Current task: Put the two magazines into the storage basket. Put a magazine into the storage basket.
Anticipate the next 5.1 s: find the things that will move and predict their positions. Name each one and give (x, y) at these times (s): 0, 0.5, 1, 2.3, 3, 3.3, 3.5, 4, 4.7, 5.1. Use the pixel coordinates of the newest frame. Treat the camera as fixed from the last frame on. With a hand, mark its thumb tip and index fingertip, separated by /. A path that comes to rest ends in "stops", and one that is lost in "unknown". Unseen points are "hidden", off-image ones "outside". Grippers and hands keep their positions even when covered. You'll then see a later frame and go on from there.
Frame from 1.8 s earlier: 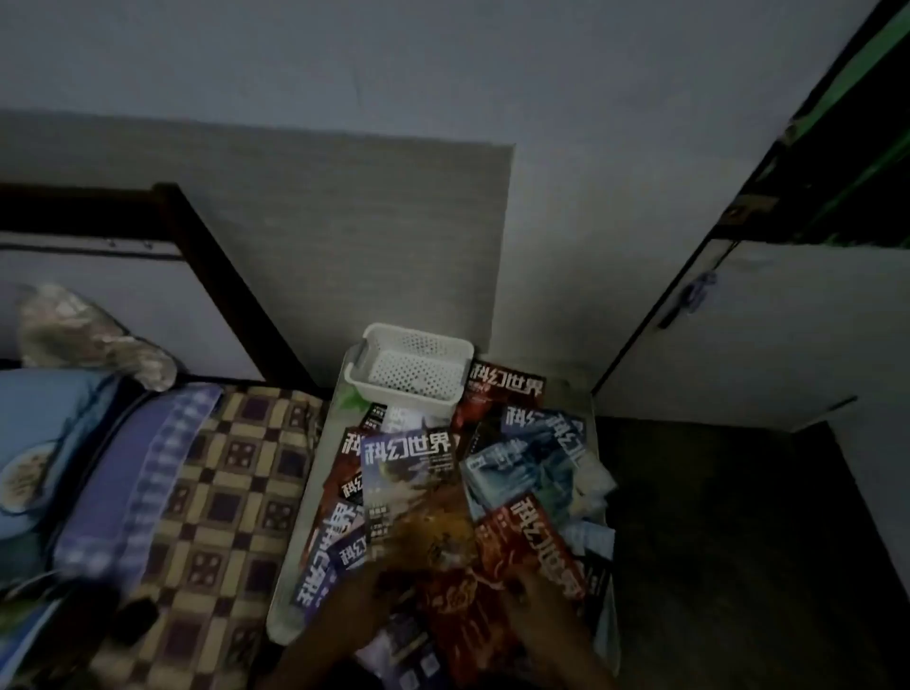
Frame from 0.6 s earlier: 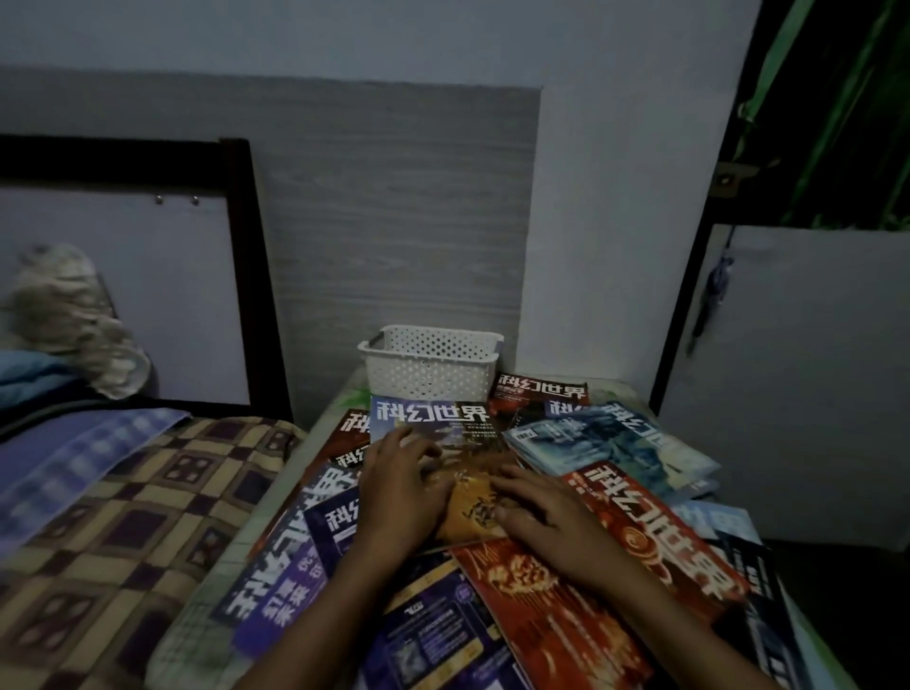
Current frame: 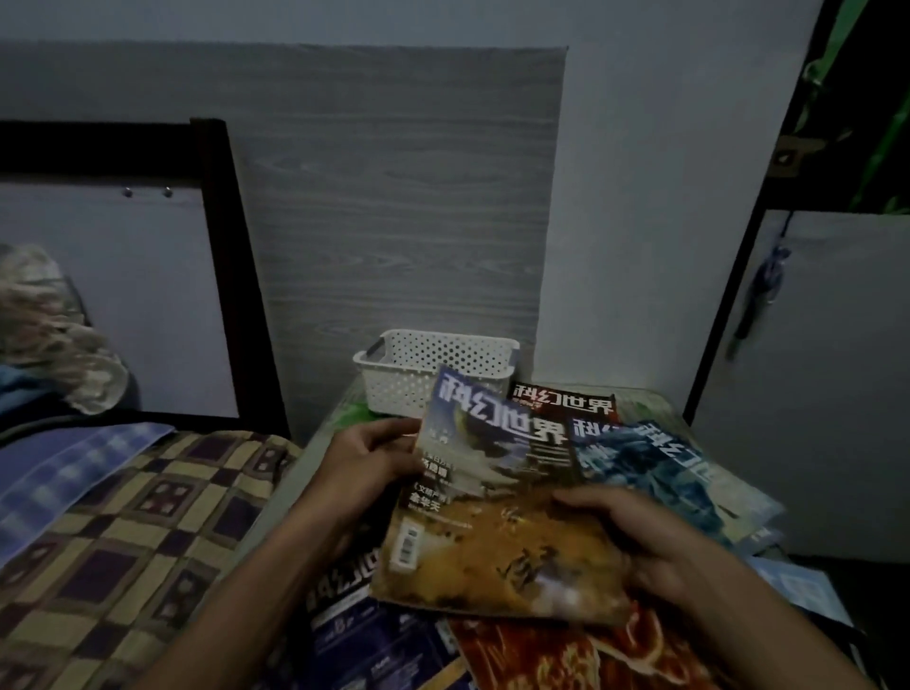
blue and ochre planet-cover magazine: (498, 505) (603, 268) (445, 316) (469, 321) (469, 321) (469, 321) (469, 321) (469, 321) hidden hidden
red magazine with ornate gold figure: (597, 657) (597, 657) hidden outside (645, 657) (590, 562) (527, 350) (456, 281) (456, 322) (456, 322)
brown spaceship magazine with purple 2025 back: (381, 640) (381, 640) (381, 640) (381, 640) (381, 640) (381, 640) (381, 640) (381, 640) (381, 640) (435, 655)
left hand: (420, 465)/(427, 429) (445, 385)/(434, 389) (439, 392)/(437, 387) (374, 573)/(342, 527) (586, 563)/(562, 596) (495, 486)/(497, 489) (422, 379)/(424, 370) (399, 295)/(398, 296) (395, 436)/(405, 442) (351, 545)/(354, 499)
right hand: (544, 513)/(532, 499) (616, 308)/(612, 293) (472, 322)/(471, 317) (466, 678)/(462, 595) unknown

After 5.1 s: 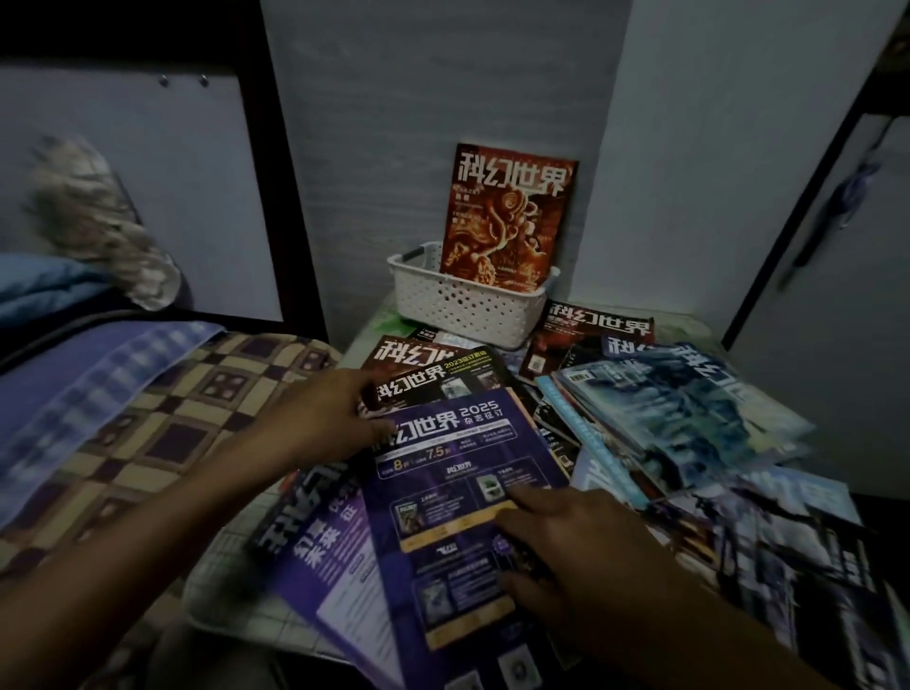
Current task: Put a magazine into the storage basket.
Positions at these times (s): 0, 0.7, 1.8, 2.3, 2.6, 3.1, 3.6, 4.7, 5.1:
brown spaceship magazine with purple 2025 back: (462, 534) (484, 498) (502, 146) (497, 214) (497, 225) (497, 225) (497, 225) (497, 225) hidden
black magazine with blue beam and red back: hidden hidden (454, 422) (454, 422) (454, 422) (486, 539) (495, 499) (502, 104) (497, 212)
left hand: (399, 426)/(400, 389) (391, 417)/(379, 346) (444, 166)/(448, 130) (445, 221)/(452, 203) (442, 242)/(431, 225) (427, 433)/(420, 423) (411, 432)/(409, 415) (414, 120)/(421, 94) (439, 218)/(443, 210)
right hand: (487, 568)/(481, 510) (508, 448)/(535, 407) (554, 191)/(549, 185) (535, 241)/(537, 237) (551, 260)/(554, 244) (534, 478)/(538, 445) (512, 388)/(521, 395) (568, 124)/(573, 122) (546, 213)/(545, 218)

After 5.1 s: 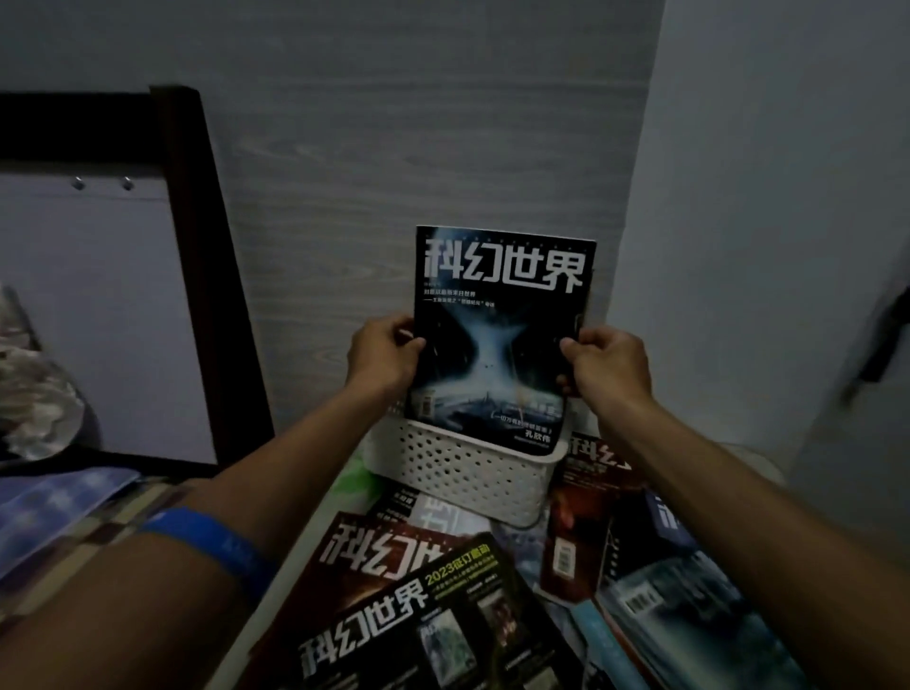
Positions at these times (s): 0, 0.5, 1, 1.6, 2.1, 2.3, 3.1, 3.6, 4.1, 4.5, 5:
black magazine with blue beam and red back: (496, 339) (500, 383) (500, 383) (500, 383) (500, 383) (500, 383) hidden hidden hidden hidden hidden
gray space-elevator magazine with purple and white back: outside outside outside outside outside (488, 665) (497, 318) (492, 366) stops
purple Wandering Earth magazine: outside outside outside outside outside outside outside outside outside outside (433, 586)
left hand: (420, 340)/(424, 329) (421, 436)/(426, 427) outside outside outside/(342, 646) (344, 613)/(357, 532) (408, 345)/(407, 339) (409, 377)/(397, 350) outside outside/(370, 650) (355, 636)/(359, 646)
right hand: (561, 336)/(561, 345) (588, 445)/(590, 440) outside outside outside/(598, 524) (600, 614)/(594, 598) (566, 324)/(576, 332) (582, 375)/(594, 360) outside outside outside

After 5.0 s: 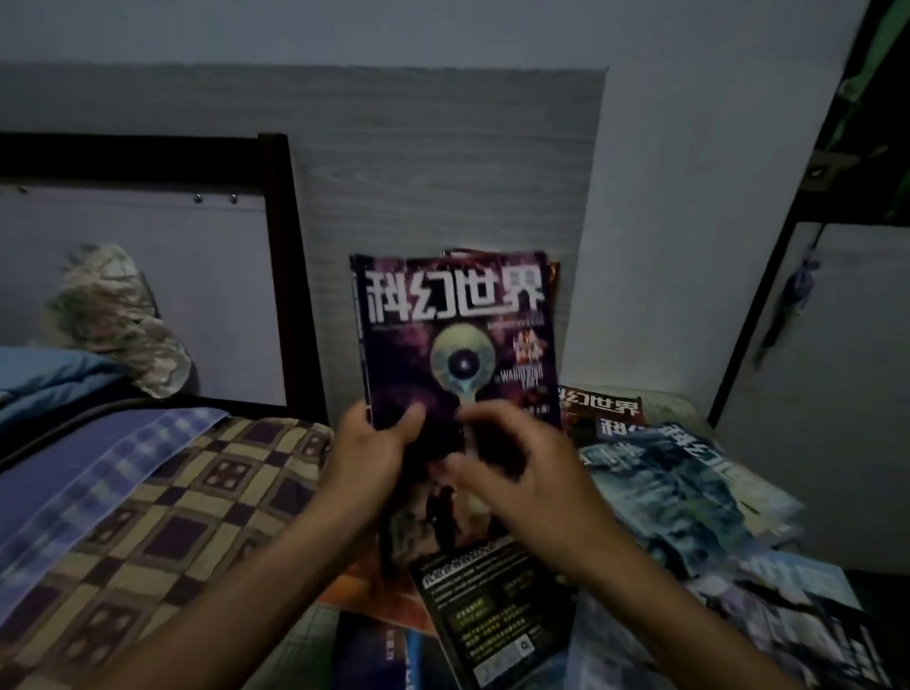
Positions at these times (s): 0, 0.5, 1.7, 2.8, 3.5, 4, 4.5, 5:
purple Wandering Earth magazine: (458, 398) (477, 446) (477, 320) (477, 320) (477, 320) hidden hidden hidden
black magazine with gray figure and 2023 back: (491, 605) (491, 605) (491, 605) (488, 527) (487, 424) (490, 251) (479, 318) (475, 309)
brown magazine with golden dragon: (377, 583) (377, 583) (377, 583) (377, 583) (377, 583) (377, 583) (377, 583) (415, 525)
left hand: (429, 401)/(433, 397) (427, 438)/(431, 391) (441, 440)/(438, 425) (477, 467)/(498, 487) (415, 431)/(433, 405) (420, 275)/(425, 256) (429, 328)/(425, 321) (387, 489)/(374, 474)
right hand: (448, 456)/(454, 410) (540, 422)/(528, 415) (514, 446)/(517, 448) (476, 531)/(471, 516) (542, 461)/(531, 449) (544, 284)/(542, 276) (526, 343)/(533, 326) (463, 514)/(469, 520)

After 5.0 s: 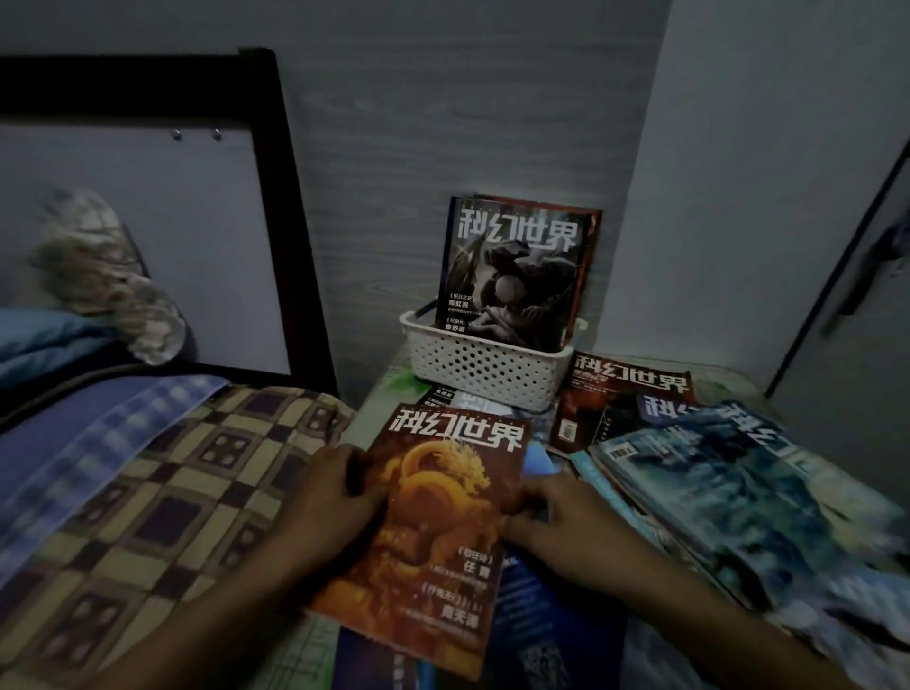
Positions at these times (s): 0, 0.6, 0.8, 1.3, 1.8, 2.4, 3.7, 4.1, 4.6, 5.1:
brown magazine with golden dragon: (429, 526) (459, 459) (490, 322) (513, 202) (503, 281) (507, 283) (507, 283) hidden hidden hidden
dark blue magazine with diagonal gold structure: (547, 626) (547, 626) (547, 626) (547, 626) (547, 626) (514, 610) (520, 443) (522, 308) (502, 261) (508, 280)
left hand: (396, 482)/(381, 462) (380, 403)/(386, 365) (392, 333)/(415, 288) (433, 214)/(439, 195) (437, 310)/(436, 297) (408, 504)/(407, 476) (427, 452)/(429, 410) (416, 365)/(426, 331) (430, 290)/(435, 278) (461, 333)/(456, 288)
right hand: (487, 520)/(494, 526) (542, 427)/(527, 435) (567, 304)/(553, 310) (583, 210)/(581, 205) (551, 306)/(556, 304) (559, 618)/(542, 582) (605, 415)/(597, 349) (600, 339)/(590, 318) (550, 281)/(554, 274) (607, 378)/(606, 363)

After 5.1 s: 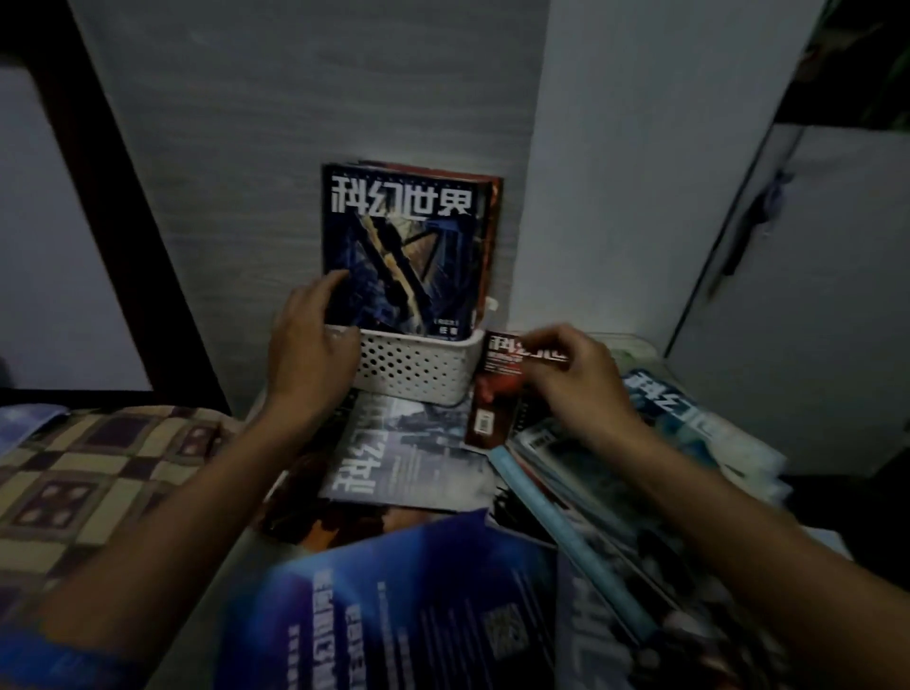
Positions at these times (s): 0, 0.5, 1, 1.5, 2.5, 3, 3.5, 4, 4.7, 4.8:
teal mountain landscape magazine: (661, 455) (613, 501) (607, 545) (582, 515) (398, 200) (399, 257) (412, 239) stops
lavender magazine with white spiral shells: (576, 534) (576, 534) (576, 534) (576, 534) (576, 534) (576, 534) (651, 507) (668, 563) (378, 446) (363, 403)
left hand: (354, 328)/(343, 274) (558, 501)/(539, 461) (561, 546)/(523, 504) (511, 483)/(517, 428) (323, 235)/(328, 218) (330, 291)/(318, 278) (538, 479)/(518, 467) (570, 512)/(576, 473) (264, 485)/(276, 479) (256, 442)/(262, 433)
right hand: (520, 366)/(518, 349) (598, 676)/(585, 527) outside/(580, 663) (686, 557)/(746, 450) (475, 219)/(475, 212) (480, 294)/(482, 277) (655, 502)/(652, 468) (697, 622)/(710, 487) (511, 454)/(494, 454) (501, 410)/(486, 402)

